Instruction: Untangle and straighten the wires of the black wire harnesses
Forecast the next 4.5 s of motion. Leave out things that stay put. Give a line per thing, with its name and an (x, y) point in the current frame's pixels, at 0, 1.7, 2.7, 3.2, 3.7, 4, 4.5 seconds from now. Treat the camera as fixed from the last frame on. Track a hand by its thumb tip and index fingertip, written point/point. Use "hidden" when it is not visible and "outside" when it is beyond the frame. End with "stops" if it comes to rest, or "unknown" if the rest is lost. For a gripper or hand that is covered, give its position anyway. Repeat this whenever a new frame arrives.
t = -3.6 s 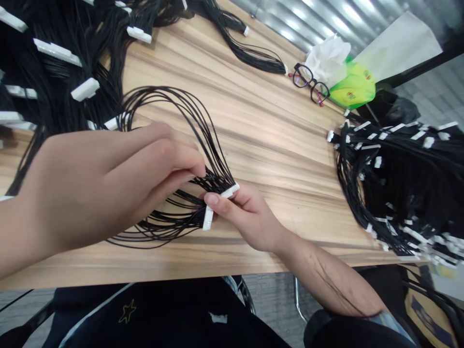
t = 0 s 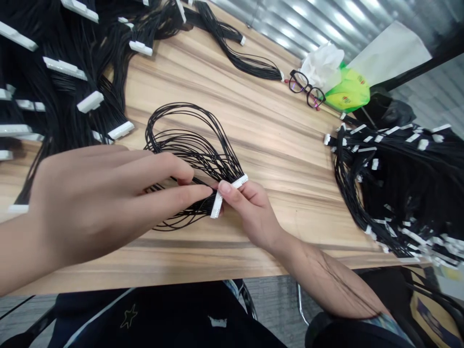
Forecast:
black wire harness with white connectors: (196, 162) (176, 175) (184, 171) (165, 195) hidden outside outside
right hand: (216, 182)/(211, 209) (203, 192)/(207, 215) (204, 189)/(211, 212) (190, 196)/(201, 215) unknown

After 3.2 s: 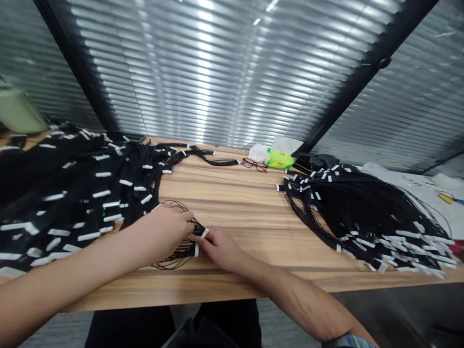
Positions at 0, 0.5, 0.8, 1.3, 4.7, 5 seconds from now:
black wire harness with white connectors: (181, 237) (228, 205) (322, 204) (426, 167) hidden hidden
left hand: (182, 228)/(185, 234) (267, 271)/(271, 267) (300, 202)/(327, 221) (373, 144)/(377, 131) (192, 198)/(194, 197) (207, 203)/(213, 195)

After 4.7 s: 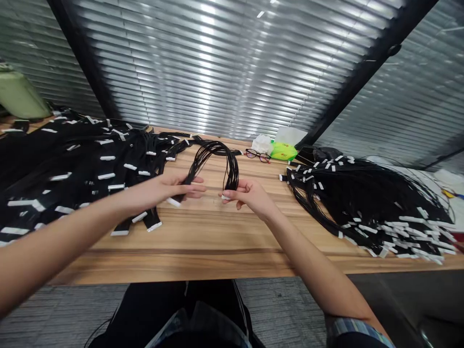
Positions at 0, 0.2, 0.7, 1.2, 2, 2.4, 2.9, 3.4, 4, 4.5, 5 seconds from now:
black wire harness with white connectors: (214, 162) (216, 171) (209, 175) (231, 174) (222, 184) (217, 184) (197, 178) (198, 177) (202, 182) (221, 179) (216, 185)
left hand: (197, 178)/(198, 180) (211, 184)/(216, 180) (188, 171)/(206, 182) (196, 201)/(186, 199) (213, 192)/(202, 190) (211, 189)/(204, 195) (215, 191)/(220, 196) (204, 178)/(222, 180) (200, 178)/(219, 187) (200, 198)/(203, 211) unknown
right hand: (219, 194)/(221, 192) (208, 199)/(210, 200) (209, 207)/(210, 206) (247, 206)/(246, 212) (200, 211)/(199, 213) (199, 210)/(202, 219) (203, 207)/(201, 218) (204, 210)/(209, 234) (206, 212)/(209, 233) (223, 206)/(217, 223) (217, 211)/(219, 227)

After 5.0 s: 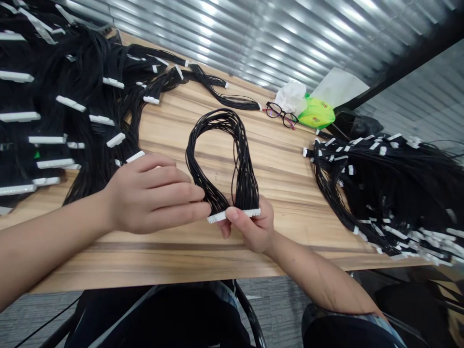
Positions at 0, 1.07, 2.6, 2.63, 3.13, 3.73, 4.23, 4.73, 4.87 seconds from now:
black wire harness with white connectors: (223, 162) (246, 151) (227, 167) (226, 167) (244, 153) (246, 150) (248, 155) (235, 160) (233, 161)
right hand: (222, 213)/(222, 234) (239, 204)/(233, 228) (225, 219)/(225, 237) (223, 221)/(224, 239) (243, 196)/(237, 221) (246, 193)/(235, 216) (234, 214)/(232, 226) (233, 205)/(224, 223) (231, 210)/(222, 227)

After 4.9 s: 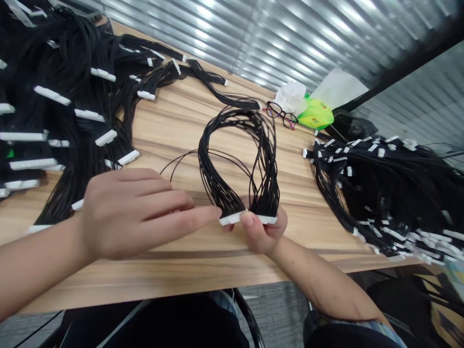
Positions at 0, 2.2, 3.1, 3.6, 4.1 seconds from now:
black wire harness with white connectors: (239, 162) (234, 162) (230, 169) (231, 170) (234, 156)
left hand: (172, 204)/(215, 209) (179, 202)/(215, 201) (195, 203)/(212, 201) (194, 201)/(210, 200) (184, 289)/(179, 244)
right hand: (238, 217)/(226, 235) (231, 217)/(225, 229) (230, 216)/(221, 232) (230, 216)/(220, 232) (241, 197)/(228, 214)

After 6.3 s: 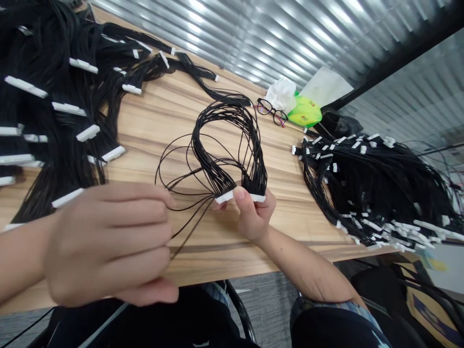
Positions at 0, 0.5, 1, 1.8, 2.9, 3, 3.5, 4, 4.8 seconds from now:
black wire harness with white connectors: (227, 155) (226, 158) (219, 159) (206, 169) (220, 161) (220, 162) (214, 163) (226, 158) (221, 170)
left hand: (170, 283)/(148, 256) (166, 180)/(166, 194) (178, 166)/(170, 161) (194, 175)/(194, 185) (178, 196)/(212, 207) (176, 193)/(212, 206) (191, 213)/(174, 206) (179, 185)/(170, 197) (182, 167)/(190, 172)
right hand: (233, 190)/(218, 207) (226, 200)/(216, 215) (220, 204)/(212, 220) (211, 224)/(208, 242) (223, 201)/(212, 219) (223, 201)/(211, 220) (217, 197)/(209, 217) (228, 196)/(216, 214) (223, 219)/(214, 239)

